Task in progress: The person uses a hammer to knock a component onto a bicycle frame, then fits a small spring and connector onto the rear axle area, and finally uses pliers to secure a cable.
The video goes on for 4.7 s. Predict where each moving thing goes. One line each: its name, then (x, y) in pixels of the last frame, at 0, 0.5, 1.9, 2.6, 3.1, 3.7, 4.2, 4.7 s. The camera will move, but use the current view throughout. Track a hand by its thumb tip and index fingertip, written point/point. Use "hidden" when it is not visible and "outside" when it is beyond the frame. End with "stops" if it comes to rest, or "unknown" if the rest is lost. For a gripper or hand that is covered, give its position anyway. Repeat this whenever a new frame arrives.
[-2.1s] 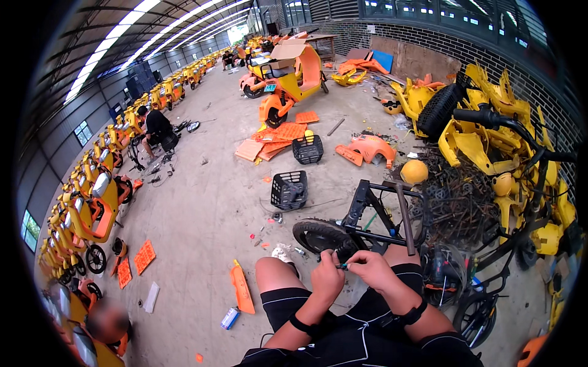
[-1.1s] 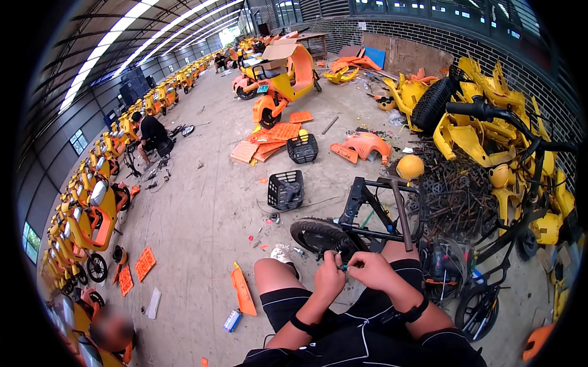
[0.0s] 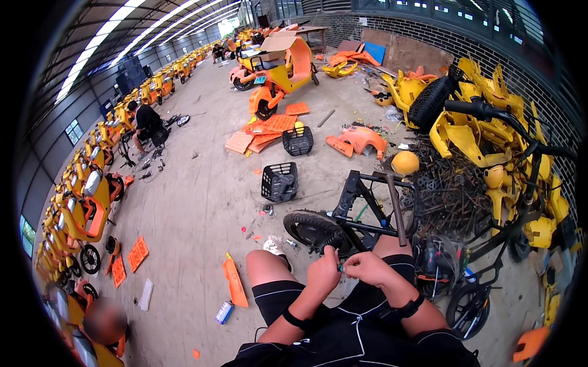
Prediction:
small teal and metal connector: (341, 269) (338, 269) (337, 262) (336, 265) (336, 267) (338, 265) (334, 258) (328, 260)
right hand: (346, 272)/(344, 273) (343, 272)/(343, 272) (340, 264)/(343, 261) (339, 267)/(340, 266) (339, 270)/(341, 271) (344, 269)/(345, 264) (343, 263)/(343, 255) (349, 264)/(347, 257)

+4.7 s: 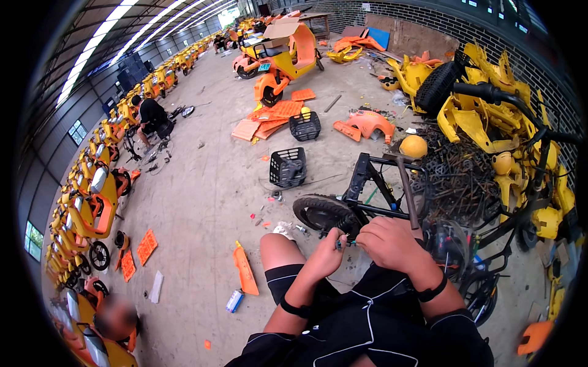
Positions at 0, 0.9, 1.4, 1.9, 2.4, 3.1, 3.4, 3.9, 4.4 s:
small teal and metal connector: (340, 243) (332, 231) (342, 240) (355, 244) (352, 244) (345, 248) stops
left hand: (346, 236)/(342, 236) (339, 215)/(336, 215) (349, 234)/(348, 225) (358, 242)/(355, 230) (352, 243)/(346, 234) (345, 252)/(340, 248) stops
right hand: (362, 246)/(360, 240) (350, 230)/(350, 222) (351, 239)/(350, 232) (359, 239)/(355, 235) (353, 240)/(351, 238) (347, 247)/(346, 246) stops

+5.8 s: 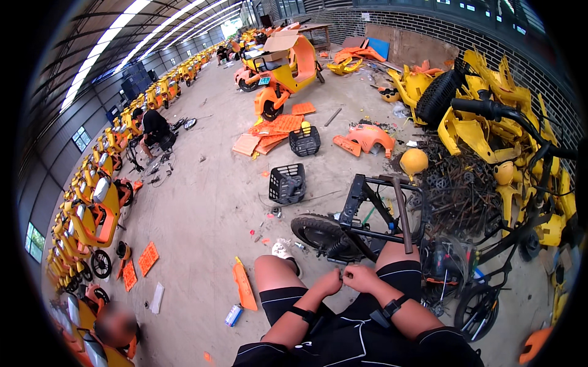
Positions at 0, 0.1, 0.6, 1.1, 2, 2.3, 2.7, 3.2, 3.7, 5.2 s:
small teal and metal connector: (342, 275) (342, 275) (342, 276) (343, 277) (341, 274) (344, 272) (347, 268) (353, 269) (350, 269) (346, 268)
left hand: (342, 278)/(338, 276) (339, 280)/(336, 276) (341, 275)/(336, 273) (340, 279)/(334, 274) (342, 273)/(336, 272) (340, 273)/(335, 272) (346, 272)/(343, 268) (350, 273)/(348, 269) (350, 272)/(348, 269) (345, 272)/(340, 269)
right hand: (344, 279)/(347, 276) (342, 280)/(345, 278) (345, 274)/(347, 272) (344, 281)/(346, 276) (346, 283)/(349, 281) (344, 284)/(347, 281) (351, 271)/(351, 269) (354, 271)/(354, 270) (351, 268)/(353, 269) (346, 267)/(346, 269)

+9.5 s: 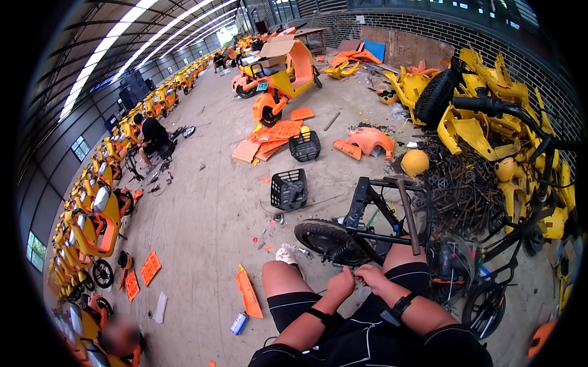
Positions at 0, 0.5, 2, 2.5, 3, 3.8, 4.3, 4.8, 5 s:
left hand: (350, 276)/(346, 274) (352, 276)/(348, 274) (356, 281)/(354, 276) (354, 286)/(352, 284) (353, 281)/(350, 278) (352, 278)/(349, 274) stops

